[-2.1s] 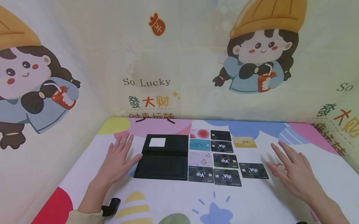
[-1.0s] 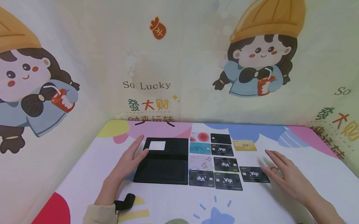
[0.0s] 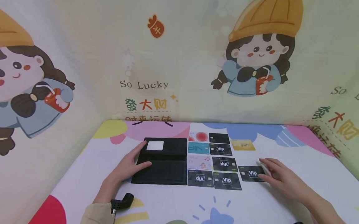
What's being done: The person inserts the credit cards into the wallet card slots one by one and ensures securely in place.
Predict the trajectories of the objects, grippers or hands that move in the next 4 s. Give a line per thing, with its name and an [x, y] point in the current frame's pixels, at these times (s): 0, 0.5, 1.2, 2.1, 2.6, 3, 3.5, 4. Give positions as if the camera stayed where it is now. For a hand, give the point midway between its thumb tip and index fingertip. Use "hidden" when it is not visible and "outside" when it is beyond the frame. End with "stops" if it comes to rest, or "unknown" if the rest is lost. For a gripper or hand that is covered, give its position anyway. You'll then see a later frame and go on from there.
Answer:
black VIP card: [252, 174] [252, 174] [253, 174] [253, 174] [254, 173] [253, 173] [254, 171] [244, 162]
left hand: [148, 153] [149, 156] [149, 161] [149, 160] unknown
right hand: [260, 170] [260, 174] [260, 176] [261, 177] [261, 176] [261, 177] [262, 175] [253, 166]

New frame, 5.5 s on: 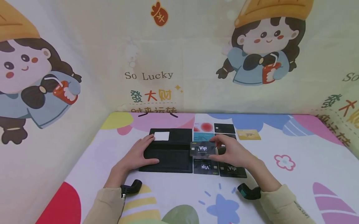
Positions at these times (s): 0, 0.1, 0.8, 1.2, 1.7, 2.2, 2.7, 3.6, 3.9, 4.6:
black VIP card: [203, 149] [202, 150] [200, 154] [199, 156] [197, 158] [197, 158] [195, 158] [195, 159] [194, 159] [191, 160]
right hand: [210, 152] [209, 152] [206, 157] [205, 159] [203, 160] [203, 160] [201, 161] [205, 163] [203, 162] [199, 163]

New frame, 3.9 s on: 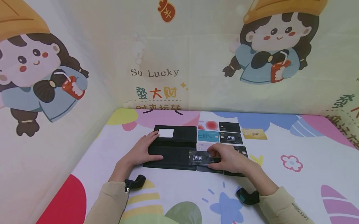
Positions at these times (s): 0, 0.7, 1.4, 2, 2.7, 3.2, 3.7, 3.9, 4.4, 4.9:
right hand: [208, 161] [203, 162] [200, 162] [198, 162] [197, 162] [194, 162] [193, 162] [193, 161] [194, 161] [204, 159]

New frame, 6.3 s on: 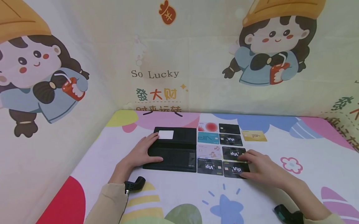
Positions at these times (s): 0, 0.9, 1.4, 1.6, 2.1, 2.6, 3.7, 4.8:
black VIP card: [237, 170] [237, 170] [237, 170] [237, 170] [237, 171] [238, 170] [239, 168] [217, 156]
right hand: [239, 170] [245, 174] [245, 173] [245, 172] [244, 173] [246, 173] [247, 170] [225, 159]

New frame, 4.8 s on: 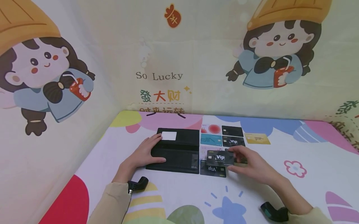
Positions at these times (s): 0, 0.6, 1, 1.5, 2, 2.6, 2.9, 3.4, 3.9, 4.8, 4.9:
black VIP card: [220, 158] [208, 157] [202, 157] [200, 158] [200, 161] [199, 161] [199, 161] [197, 161] [195, 161] stops
right hand: [228, 161] [216, 160] [209, 160] [207, 161] [205, 163] [208, 165] [209, 165] [205, 164] [199, 164] [195, 163] [195, 163]

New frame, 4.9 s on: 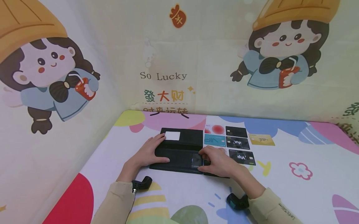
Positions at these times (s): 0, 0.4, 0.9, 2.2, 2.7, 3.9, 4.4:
right hand: [199, 163] [197, 163] [196, 163] [202, 162] [210, 165] [223, 173] [224, 172]

